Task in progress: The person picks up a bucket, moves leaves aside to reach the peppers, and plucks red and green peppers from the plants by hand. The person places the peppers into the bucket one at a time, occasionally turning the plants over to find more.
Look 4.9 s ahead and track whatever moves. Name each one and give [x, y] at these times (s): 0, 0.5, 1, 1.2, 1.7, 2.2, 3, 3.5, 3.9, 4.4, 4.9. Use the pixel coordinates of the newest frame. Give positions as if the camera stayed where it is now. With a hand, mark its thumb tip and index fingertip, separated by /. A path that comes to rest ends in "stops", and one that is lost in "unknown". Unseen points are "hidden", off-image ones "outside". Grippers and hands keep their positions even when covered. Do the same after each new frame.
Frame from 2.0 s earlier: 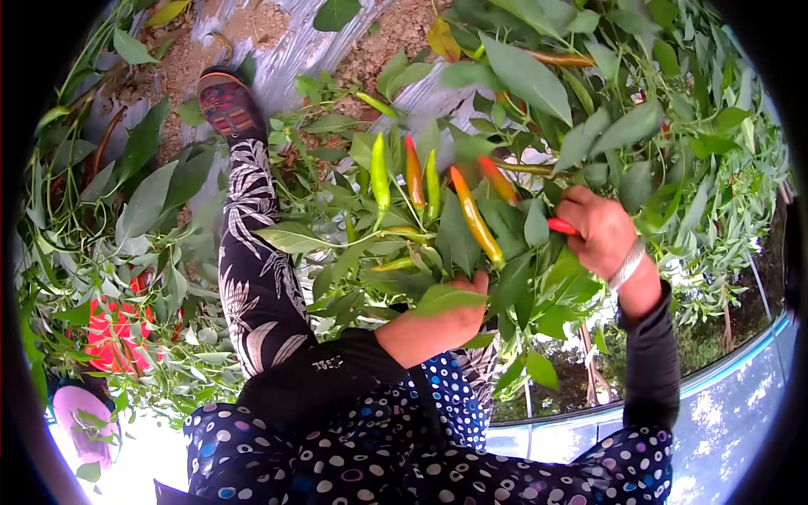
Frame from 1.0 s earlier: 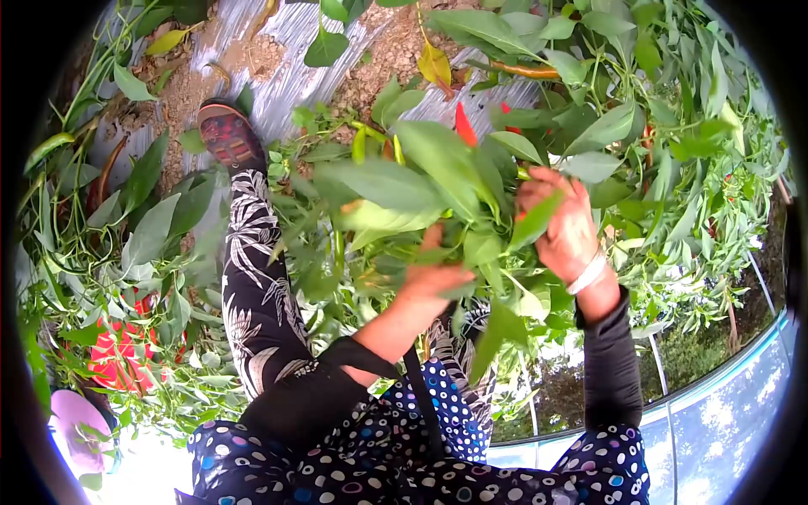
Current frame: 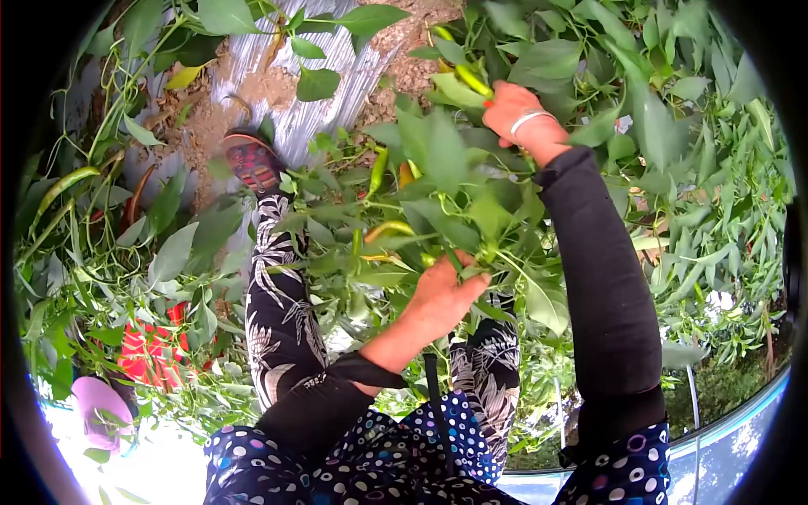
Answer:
red chili peppers: [561, 235] [556, 222] [549, 208] [500, 133] [504, 133] [507, 133] [520, 141] [529, 146] [487, 225] [520, 306] [555, 363]
leafy pepper plant: [436, 208] [460, 184] [440, 184] [440, 204] [431, 209] [427, 193] [439, 193] [431, 184] [443, 187] [453, 216] [478, 257]
left hand: [481, 279]/[469, 268] [472, 233]/[454, 201] [469, 242]/[467, 236] [478, 250]/[478, 246] [462, 250]/[455, 260] [426, 225]/[440, 222] [431, 223]/[435, 217] [444, 222]/[426, 204] [455, 209]/[436, 190] [434, 220]/[435, 257] [492, 306]/[485, 333]
right hand: [497, 119]/[491, 104] [551, 235]/[526, 194] [573, 230]/[540, 180] [527, 148]/[518, 135] [538, 112]/[537, 109] [506, 143]/[505, 132] [510, 138]/[517, 145] [516, 167]/[519, 147] [513, 236]/[516, 220] [526, 280]/[536, 270] [545, 332]/[560, 324]

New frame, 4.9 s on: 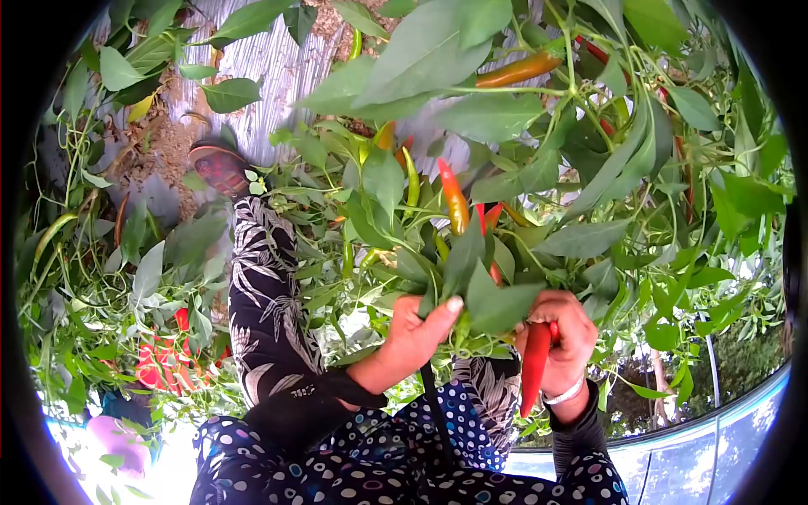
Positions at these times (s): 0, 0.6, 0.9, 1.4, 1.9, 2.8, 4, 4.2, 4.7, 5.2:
red chili peppers: [534, 364] [558, 389] [593, 404] [425, 200] [413, 213] [447, 225] [266, 263] hidden hidden hidden
leafy pepper plant: [436, 240] [479, 271] [454, 251] [390, 268] [380, 266] [371, 244] [240, 215] [222, 176] [222, 176] hidden
left hand: [455, 296]/[450, 327] [487, 354]/[479, 348] [485, 339]/[466, 334] [484, 351]/[470, 342] [476, 351]/[466, 342] [483, 349]/[466, 343] [423, 287]/[407, 238] [418, 263]/[368, 199] unknown
right hand: [524, 324]/[539, 315] [521, 383]/[538, 377] [511, 392]/[534, 383] [448, 232]/[454, 225] [428, 251]/[434, 236] [460, 255]/[461, 244] [243, 365]/[252, 323] unknown

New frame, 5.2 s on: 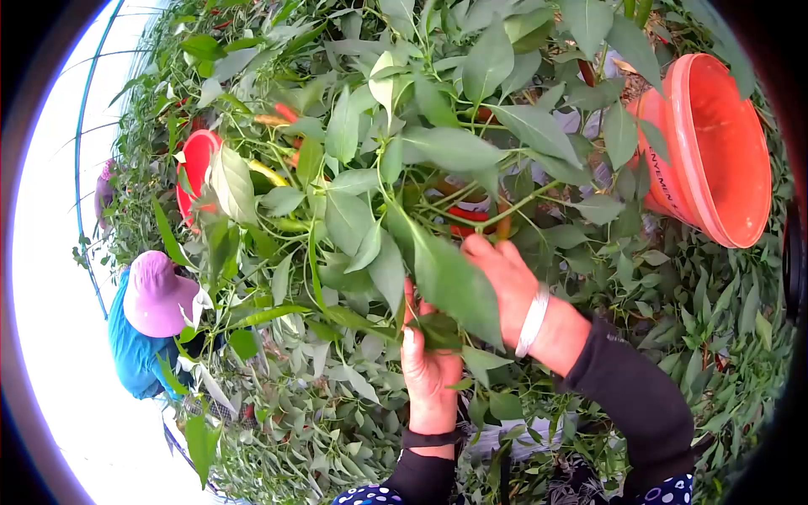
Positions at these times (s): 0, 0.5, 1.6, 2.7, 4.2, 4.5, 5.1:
leafy pepper plant: [404, 240] [441, 263] [432, 300] hidden [592, 371] [597, 377] [641, 343]
red chili pepper: hidden hidden hidden hidden [557, 339] [557, 331] [556, 317]
left hand: [411, 328]/[417, 292] [427, 324]/[438, 292] [456, 344]/[463, 319] [429, 242]/[398, 184] [604, 459]/[624, 421] [619, 457]/[628, 430] [590, 413]/[600, 398]
right hand: [453, 294]/[449, 277] [522, 364]/[507, 342] [498, 352]/[486, 318] [595, 387]/[590, 364] [722, 330]/[707, 291] [541, 289]/[543, 274] [509, 365]/[520, 349]

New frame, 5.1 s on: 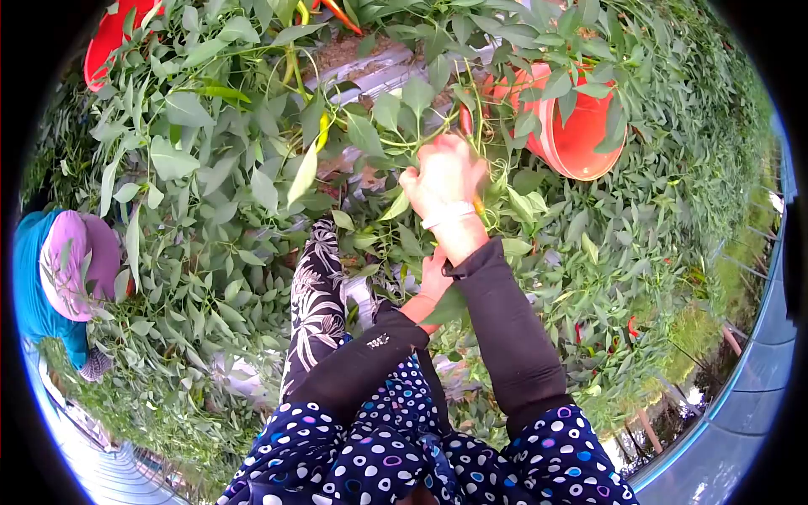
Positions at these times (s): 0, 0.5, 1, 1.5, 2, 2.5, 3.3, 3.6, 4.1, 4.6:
leafy pepper plant: [486, 208] [451, 208] [450, 211] [459, 201] [411, 192] [351, 147] [353, 151] [382, 151] [417, 121] [417, 121]
red chili pepper: [442, 156] [440, 153] [443, 157] [471, 245] [381, 277] hidden hidden hidden [575, 237] hidden
left hand: [446, 254]/[452, 247] [455, 274]/[466, 246] [464, 277]/[470, 255] [475, 276]/[474, 260] [377, 210]/[381, 213] [293, 185]/[306, 177] [307, 192]/[319, 183] [315, 190]/[326, 182] [401, 227]/[400, 231] [469, 229]/[474, 223]
right hand: [415, 172]/[422, 164] [444, 155]/[448, 152] [459, 183]/[447, 150] [453, 235]/[455, 230] [363, 273]/[358, 265] [394, 199]/[395, 196] [401, 187]/[403, 184] [408, 213]/[405, 205] [592, 229]/[588, 211] [609, 85]/[603, 66]

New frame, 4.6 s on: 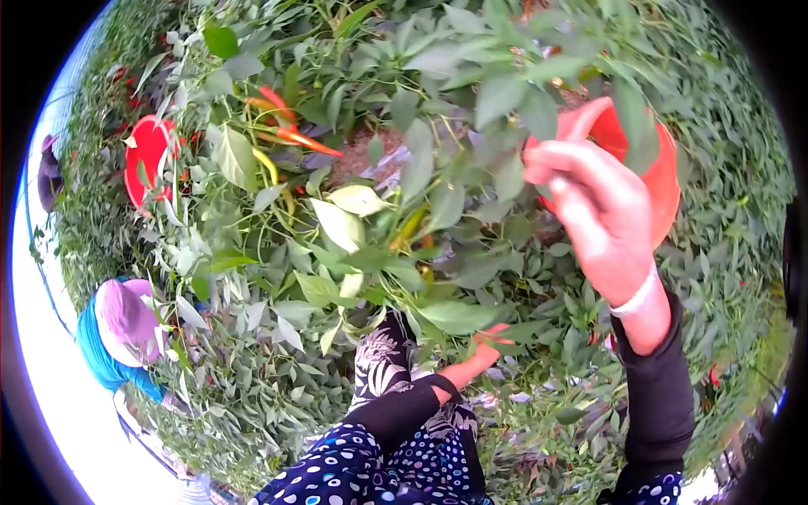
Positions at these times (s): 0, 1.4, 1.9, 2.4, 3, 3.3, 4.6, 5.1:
orange-red chili pepper: hidden [577, 123] [746, 195] hidden hidden hidden hidden hidden
leafy pepper plant: hidden hidden hidden [558, 329] [558, 329] [558, 329] [542, 306] [555, 342]
left hand: [497, 334]/[505, 325] [495, 291]/[502, 292] [491, 305]/[498, 302] [509, 324]/[511, 326] [523, 349]/[521, 346] [526, 349]/[523, 347] [516, 351]/[512, 340] [513, 373]/[532, 338]
right hand: [566, 186]/[543, 160] [591, 170]/[607, 131] [724, 232]/[729, 210] [575, 324]/[594, 318] [558, 398]/[562, 389] [595, 420]/[602, 409] [564, 281]/[573, 278] [526, 381]/[530, 365]

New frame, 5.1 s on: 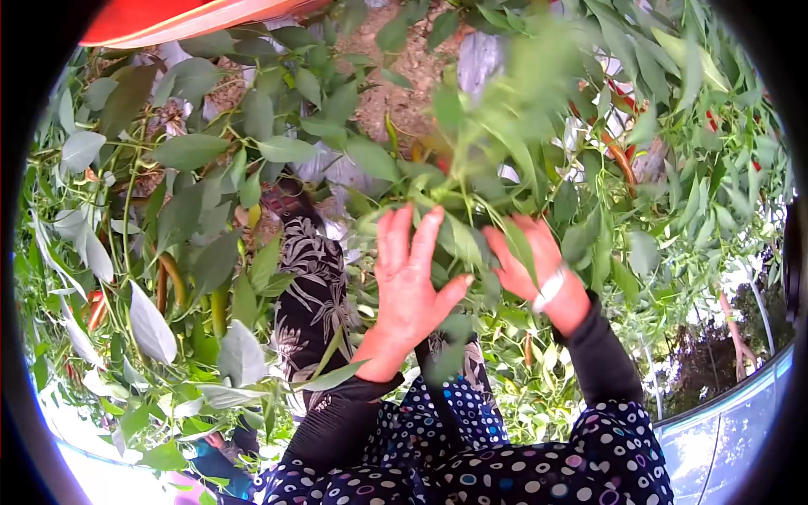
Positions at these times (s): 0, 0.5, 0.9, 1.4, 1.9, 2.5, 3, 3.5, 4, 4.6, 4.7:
leafy pepper plant: [480, 189] [499, 249] [481, 260] [490, 272] [476, 282] [477, 279] [479, 232] [476, 245] [495, 248] stops
red chili pepper: hidden [529, 195] [529, 195] [529, 195] [526, 200] [523, 205] [443, 332] [553, 245] [621, 190] [624, 207] [630, 222]
red chili pepper: hidden [629, 144] [629, 144] [629, 144] [629, 144] [629, 144] [629, 144] [629, 144] [636, 149] [666, 186] [665, 214]
left hand: [457, 278]/[435, 211] [490, 325]/[493, 308] [482, 317]/[481, 295] [505, 333]/[501, 283] [513, 337]/[534, 305] [520, 351]/[543, 326] [530, 344]/[534, 327] [508, 336]/[520, 317] [503, 332]/[511, 318] stops
right hand: [500, 260]/[487, 233] [539, 347]/[527, 317] [445, 217]/[444, 192] [499, 294]/[495, 281] [531, 204]/[521, 193] [537, 240]/[530, 197] [465, 327]/[458, 315] [526, 254]/[530, 241] [619, 156]/[622, 160] [645, 177]/[643, 167] [656, 204]/[658, 193]

